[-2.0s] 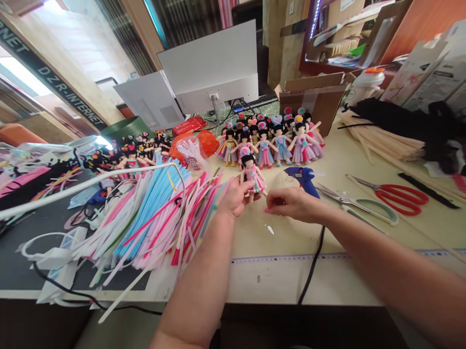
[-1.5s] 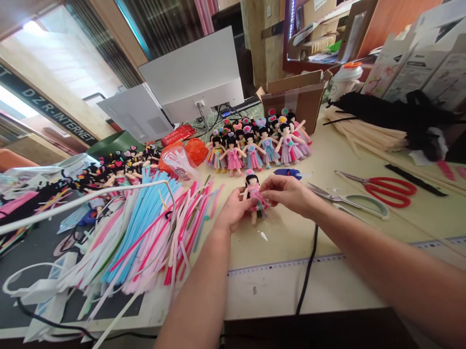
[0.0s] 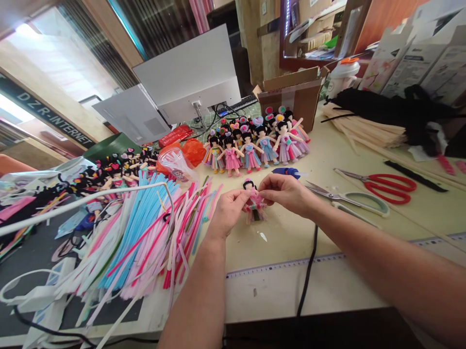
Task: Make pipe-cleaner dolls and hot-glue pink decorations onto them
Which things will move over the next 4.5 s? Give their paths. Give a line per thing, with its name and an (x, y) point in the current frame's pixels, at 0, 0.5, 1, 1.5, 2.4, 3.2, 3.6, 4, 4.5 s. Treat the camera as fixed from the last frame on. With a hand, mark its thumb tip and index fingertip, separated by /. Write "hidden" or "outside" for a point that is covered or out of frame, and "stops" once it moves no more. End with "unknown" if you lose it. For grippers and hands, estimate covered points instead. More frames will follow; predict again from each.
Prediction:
pipe-cleaner doll with pink striped dress: (253, 204) (253, 204) (254, 201) (253, 191) stops
small pink decoration: (254, 196) (256, 196) (255, 195) (257, 185) (256, 189) stops
left hand: (254, 191)/(255, 202) (243, 190)/(244, 200) (261, 202)/(245, 192) (261, 194)/(250, 186) (267, 197)/(257, 189) (260, 190)/(256, 189) stops
right hand: (256, 196)/(260, 194) (256, 193)/(260, 190) (257, 193)/(261, 188) (264, 182)/(266, 177) (260, 187)/(261, 182) (256, 188)/(259, 185) (255, 189)/(255, 184) (254, 191)/(255, 185) (253, 188)/(253, 184)

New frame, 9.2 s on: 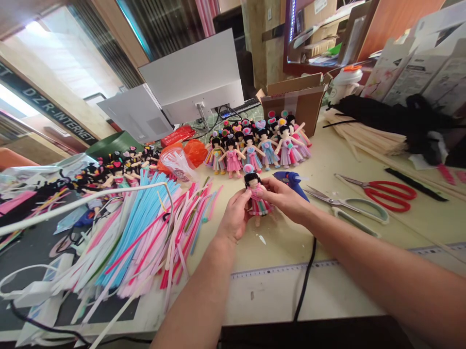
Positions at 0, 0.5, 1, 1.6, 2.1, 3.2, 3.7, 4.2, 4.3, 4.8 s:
pipe-cleaner doll with pink striped dress: (256, 195) (254, 195) (253, 197) (250, 195) (252, 197) (254, 197) (255, 198) (254, 198) (253, 198) (243, 193)
small pink decoration: (256, 191) (253, 190) (252, 192) (249, 192) (252, 193) (253, 192) (254, 193) (253, 194) (252, 193) (243, 190)
left hand: (256, 189)/(260, 188) (259, 191)/(258, 189) (261, 196)/(258, 191) (256, 189)/(255, 189) (249, 184)/(256, 187) (260, 196)/(259, 191) (256, 191)/(258, 190) (264, 199)/(258, 192) (262, 196)/(257, 192) (234, 183)/(244, 184)

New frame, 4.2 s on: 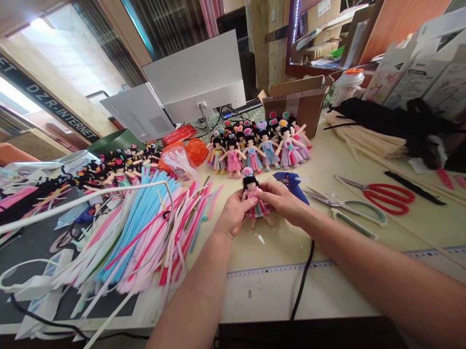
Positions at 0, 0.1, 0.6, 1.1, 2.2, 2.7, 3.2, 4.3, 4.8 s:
pipe-cleaner doll with pink striped dress: (253, 198) (252, 198) (243, 193) (246, 197) (257, 204) stops
small pink decoration: (253, 194) (252, 193) (243, 190) (245, 194) (256, 198) (256, 198) (256, 198) hidden hidden
short teal pipe-cleaner piece: hidden hidden hidden hidden (206, 202) (206, 202) (207, 208) (255, 190) (255, 192)
left hand: (264, 199)/(258, 192) (262, 196)/(257, 192) (234, 182)/(244, 184) (241, 185)/(245, 188) (222, 190)/(224, 195) (204, 211)/(208, 211) (203, 219)/(204, 219) (257, 195)/(256, 194) (249, 188)/(251, 191)
right hand: (254, 191)/(251, 191) (254, 190)/(251, 191) (260, 190)/(256, 187) (256, 193)/(255, 191) (265, 195)/(260, 188) (246, 232)/(238, 234) (245, 235)/(239, 240) (254, 193)/(258, 198) (253, 194)/(260, 197)

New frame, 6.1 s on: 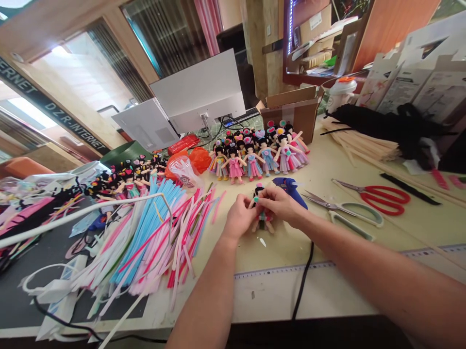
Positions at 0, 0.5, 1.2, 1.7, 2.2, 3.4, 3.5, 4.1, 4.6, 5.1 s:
pipe-cleaner doll with pink striped dress: (261, 209) (241, 192) (243, 194) (243, 194) (241, 194) (233, 192) stops
small pink decoration: hidden (240, 190) (242, 190) (241, 190) (239, 190) (231, 189) (231, 189) (230, 188) (231, 187) (234, 191)
short teal pipe-cleaner piece: (257, 200) (256, 198) (256, 195) (258, 194) (256, 197) (261, 214) stops
blue hot glue gun: (290, 186) (290, 186) (290, 186) (290, 186) (290, 186) (290, 186) (290, 186) (290, 186) (289, 188) (279, 180)
left hand: (264, 205)/(252, 206) (244, 196)/(241, 191) (242, 196)/(243, 193) (242, 196)/(243, 191) (241, 196)/(240, 191) (235, 195)/(235, 188) (236, 195)/(235, 188) (234, 193)/(234, 187) (235, 192)/(235, 184) (240, 192)/(235, 191)
right hand: (255, 202)/(260, 203) (255, 200)/(260, 202) (260, 198)/(260, 201) (257, 196)/(262, 196) (255, 200)/(256, 195) (265, 213)/(264, 217) (265, 212)/(264, 216) (293, 172)/(290, 171) (281, 195)/(291, 199) (270, 190)/(269, 192)

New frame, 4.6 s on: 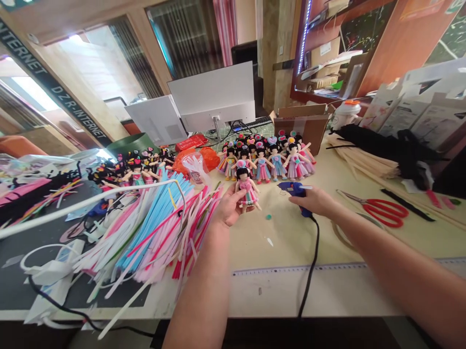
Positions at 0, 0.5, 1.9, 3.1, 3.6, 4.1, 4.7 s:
blue hot glue gun: (297, 192) (291, 182) (285, 193) stops
left hand: (250, 189)/(247, 182) (254, 190)/(247, 189) (257, 199)/(249, 190) stops
right hand: (289, 198)/(299, 203) (283, 190)/(280, 192) (275, 200)/(278, 208) stops

